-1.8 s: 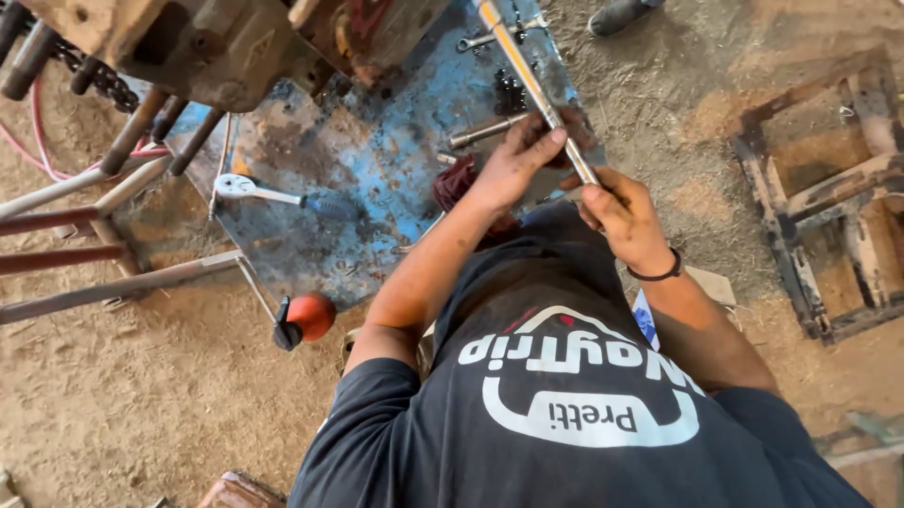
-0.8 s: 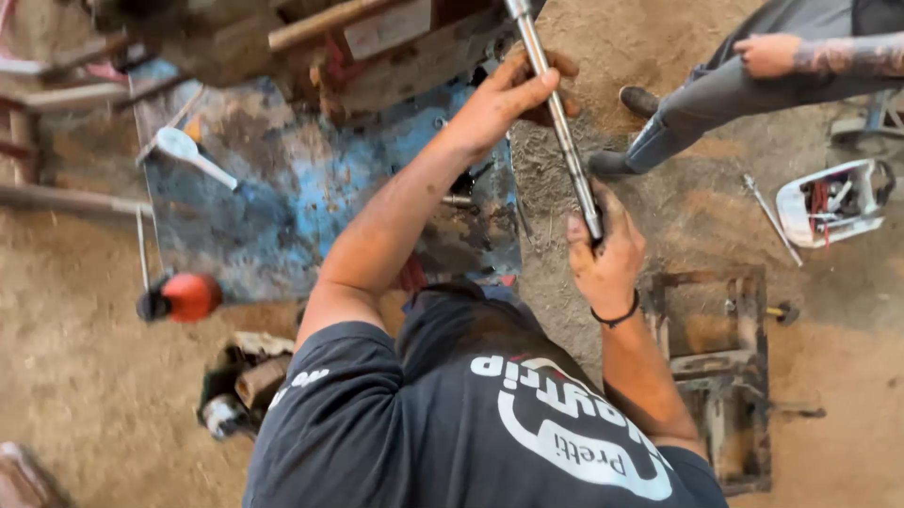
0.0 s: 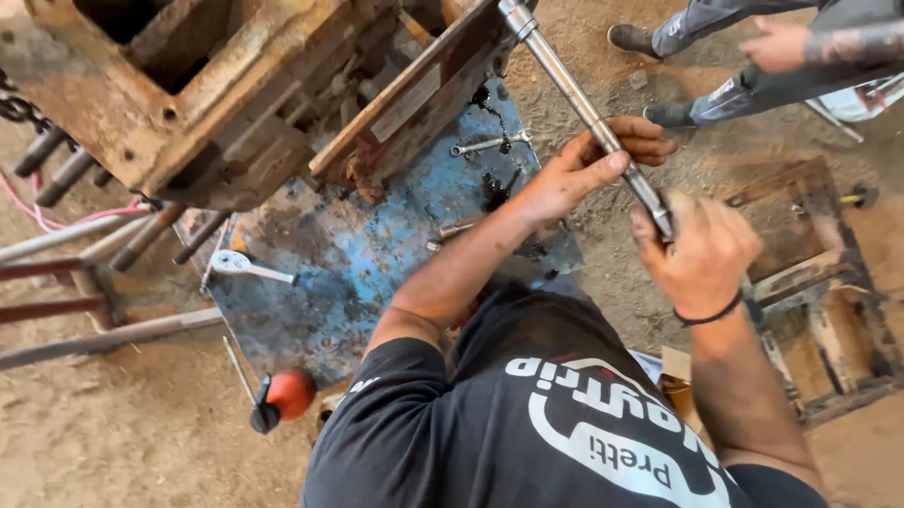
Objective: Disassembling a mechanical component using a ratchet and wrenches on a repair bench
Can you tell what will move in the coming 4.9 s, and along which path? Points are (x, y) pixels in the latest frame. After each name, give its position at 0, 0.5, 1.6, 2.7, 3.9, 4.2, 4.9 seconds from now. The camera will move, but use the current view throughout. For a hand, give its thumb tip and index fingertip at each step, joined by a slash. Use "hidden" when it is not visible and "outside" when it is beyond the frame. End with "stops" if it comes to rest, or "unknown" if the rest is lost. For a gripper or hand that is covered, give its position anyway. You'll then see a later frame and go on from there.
left hand: (629, 162)/(658, 136) (593, 118)/(611, 67) (612, 145)/(598, 135) (608, 152)/(609, 138) (640, 163)/(630, 167) (655, 180)/(647, 170) (658, 125)/(626, 116)
right hand: (636, 222)/(665, 205) (667, 209)/(672, 238) (648, 175)/(642, 219) (650, 208)/(656, 200) (630, 226)/(656, 217) (661, 194)/(649, 241) (686, 192)/(658, 257)

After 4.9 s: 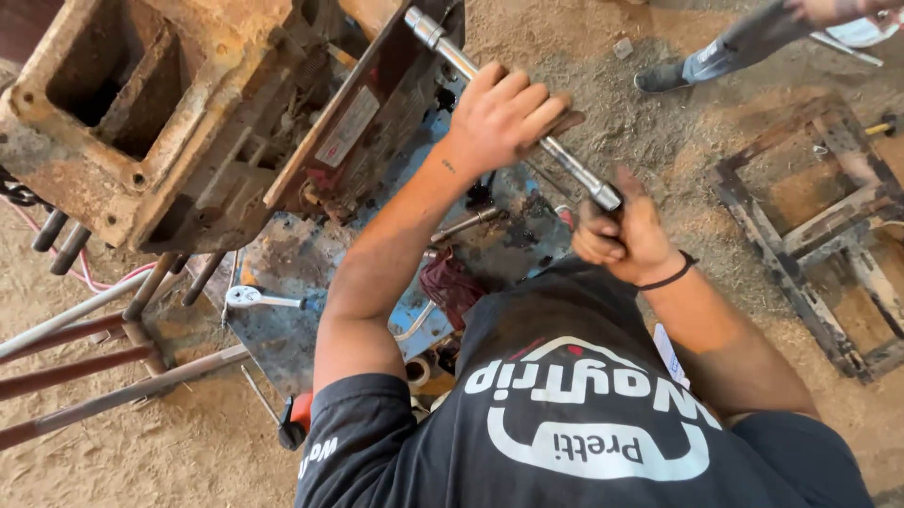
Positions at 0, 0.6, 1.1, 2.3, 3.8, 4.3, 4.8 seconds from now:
long chrome socket wrench: (511, 109) (516, 114) (522, 112) (523, 111) (587, 42) (596, 28) (592, 23)
left hand: (584, 107)/(555, 103) (537, 128)/(537, 115) (579, 123)/(561, 130) (560, 98)/(551, 100) (605, 6)/(590, 3) unknown
right hand: (623, 167)/(613, 233) (582, 193)/(595, 196) (577, 194)/(606, 193) (577, 189)/(584, 159) (625, 128)/(610, 107) (621, 76)/(599, 63) (639, 40)/(618, 70)

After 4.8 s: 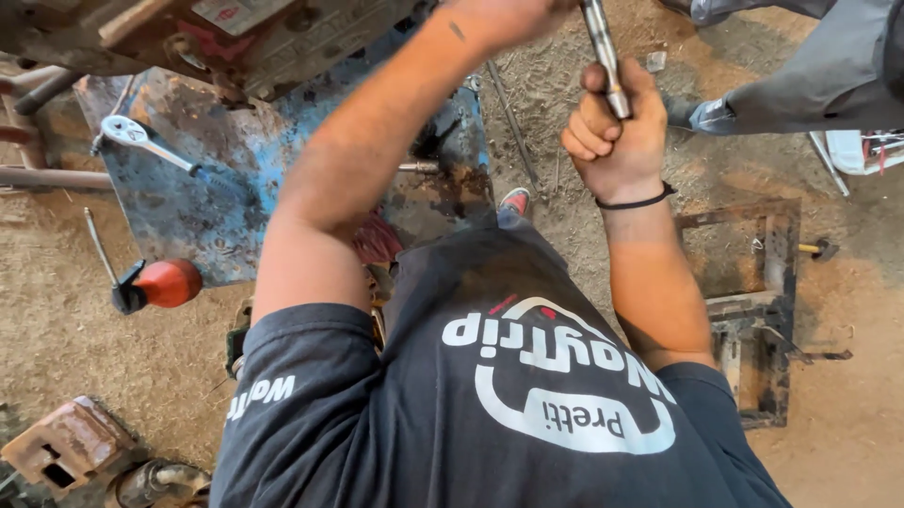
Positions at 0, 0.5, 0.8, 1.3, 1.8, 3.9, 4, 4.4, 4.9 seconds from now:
long chrome socket wrench: (595, 21) (593, 26) (580, 42) (587, 36) (592, 30) (577, 26) (568, 31) (539, 53) (529, 54)
left hand: (570, 19)/(575, 24) (582, 10)/(612, 12) (592, 19)/(611, 9) (590, 12)/(629, 1) (591, 15)/outside unknown
right hand: (619, 67)/(586, 89) (615, 82)/(596, 111) (590, 100)/(583, 104) (603, 95)/(598, 107) (606, 88)/(591, 99) (587, 82)/(583, 117) (592, 80)/(583, 120) (561, 157)/(548, 177) (553, 120)/(544, 118)

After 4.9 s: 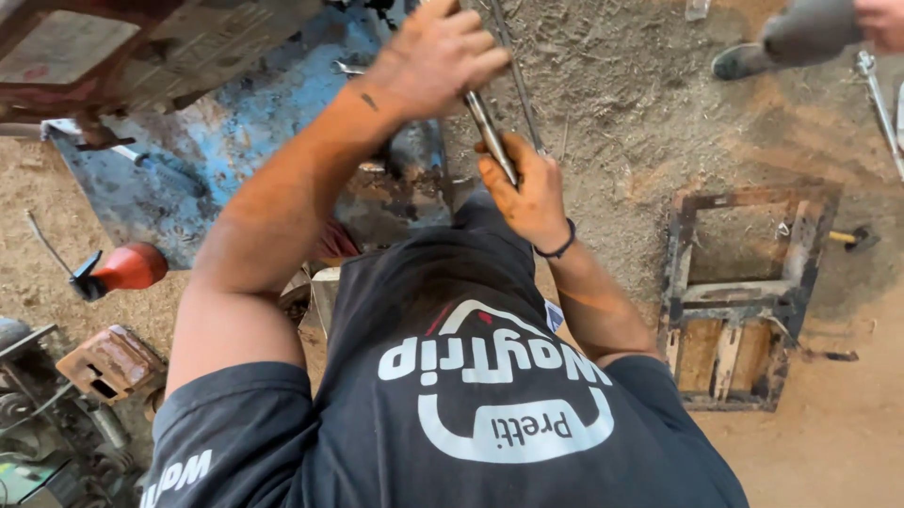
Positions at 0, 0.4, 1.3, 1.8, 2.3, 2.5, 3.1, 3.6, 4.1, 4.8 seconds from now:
long chrome socket wrench: (462, 73) (454, 69) (448, 80) (449, 79) (451, 86) (463, 79) (465, 74) (458, 69) (434, 76) (447, 75)
left hand: (492, 62)/(482, 70) (462, 46)/(475, 45) (483, 114)/(487, 100) (490, 120)/(513, 95) (486, 104)/(509, 90) (487, 105)/(508, 94) (482, 104)/(490, 93) (481, 97)/(455, 90) (481, 94)/(473, 94) (441, 69)/(464, 62)
right hand: (481, 160)/(479, 150) (467, 147)/(475, 137) (472, 168)/(475, 164) (478, 164)/(475, 161) (471, 163)/(475, 162) (497, 145)/(486, 184) (503, 137)/(489, 172) (475, 150)/(472, 164) (448, 162)/(455, 165) (467, 154)/(461, 174)

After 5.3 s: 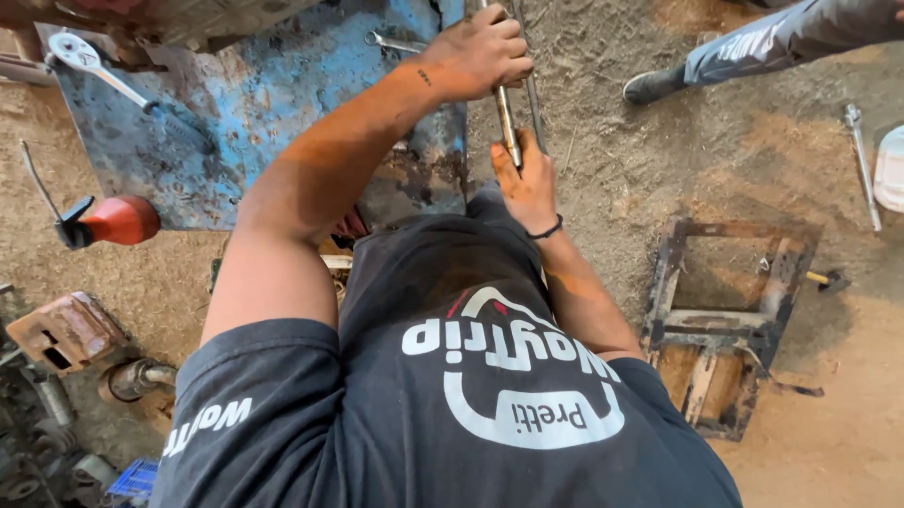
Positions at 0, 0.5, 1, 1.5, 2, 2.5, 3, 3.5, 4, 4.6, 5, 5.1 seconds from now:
long chrome socket wrench: (496, 71) (496, 62) (493, 60) (497, 55) (492, 49) (492, 51) (491, 24) (480, 24) (388, 152) (272, 184) (240, 162) (241, 159)
left hand: (512, 75)/(509, 77) (520, 48)/(514, 60) (509, 77)/(517, 74) (500, 63)/(517, 66) (501, 58)/(515, 59) (495, 62)/(524, 29) (465, 74)/(494, 22) (413, 157)/(395, 124) (357, 133)/(363, 107) (233, 146)/(257, 133) (203, 101)/(213, 83) (210, 99)/(221, 83)
right hand: (497, 151)/(501, 153) (493, 133)/(509, 133) (506, 129)/(498, 136) (511, 124)/(505, 129) (512, 116)/(497, 133) (515, 100)/(502, 128) (497, 90)/(504, 113) (516, 87)/(505, 126) (415, 215)/(430, 231) (285, 256)/(308, 259) (248, 243)/(290, 225) (245, 243)/(287, 224)

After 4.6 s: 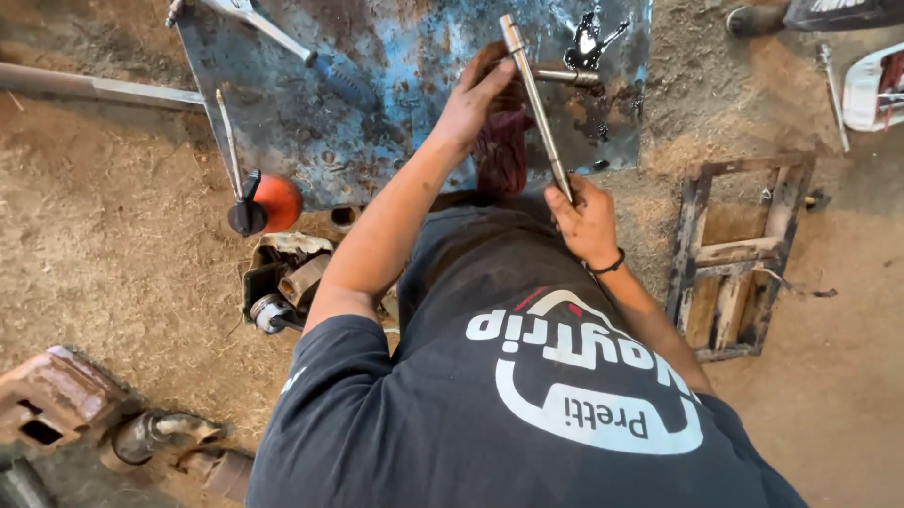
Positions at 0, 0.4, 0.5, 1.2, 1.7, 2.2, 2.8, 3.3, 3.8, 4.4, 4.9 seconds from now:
long chrome socket wrench: (537, 109) (547, 74) (551, 70) (544, 52) (536, 40) (538, 58) (532, 43) (538, 66) (537, 73) (659, 33) (658, 15)
left hand: (510, 64)/(517, 52) outside outside outside outside outside (548, 6)/outside outside outside outside outside
right hand: (548, 190)/(553, 195) (552, 167)/(566, 150) (555, 166)/(568, 148) (576, 135)/(562, 168) (540, 133)/(557, 133) (563, 110)/(549, 164) (553, 118)/(534, 146) (544, 162)/(574, 168) (569, 152)/(558, 189) (644, 159)/(652, 135) (664, 132)/(669, 146)

